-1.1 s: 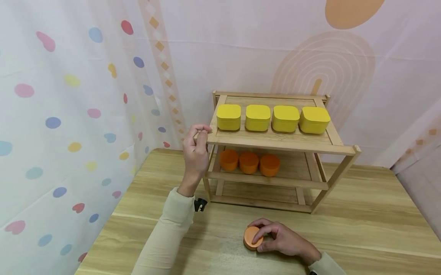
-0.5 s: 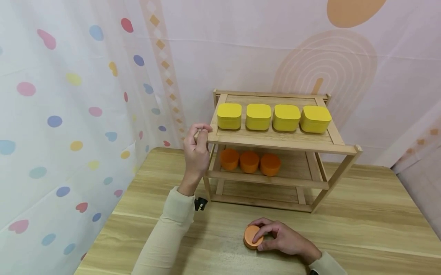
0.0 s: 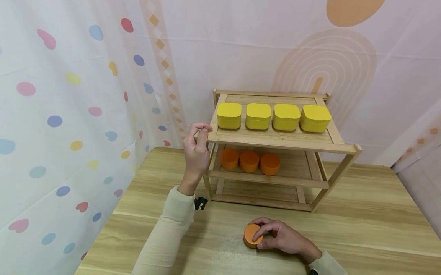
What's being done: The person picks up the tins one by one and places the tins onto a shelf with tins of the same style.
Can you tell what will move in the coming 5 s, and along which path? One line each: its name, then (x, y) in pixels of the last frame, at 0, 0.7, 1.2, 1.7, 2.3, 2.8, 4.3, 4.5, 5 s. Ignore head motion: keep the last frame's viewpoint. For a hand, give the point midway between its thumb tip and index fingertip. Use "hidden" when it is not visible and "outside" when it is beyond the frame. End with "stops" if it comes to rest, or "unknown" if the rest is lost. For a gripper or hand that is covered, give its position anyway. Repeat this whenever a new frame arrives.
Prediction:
round orange tin: (253, 235) (253, 234) (254, 228) (259, 219) (276, 201) (290, 189) (293, 167) stops
right hand: (247, 240) (247, 238) (248, 234) (254, 227) (270, 211) (283, 199) (280, 172) stops

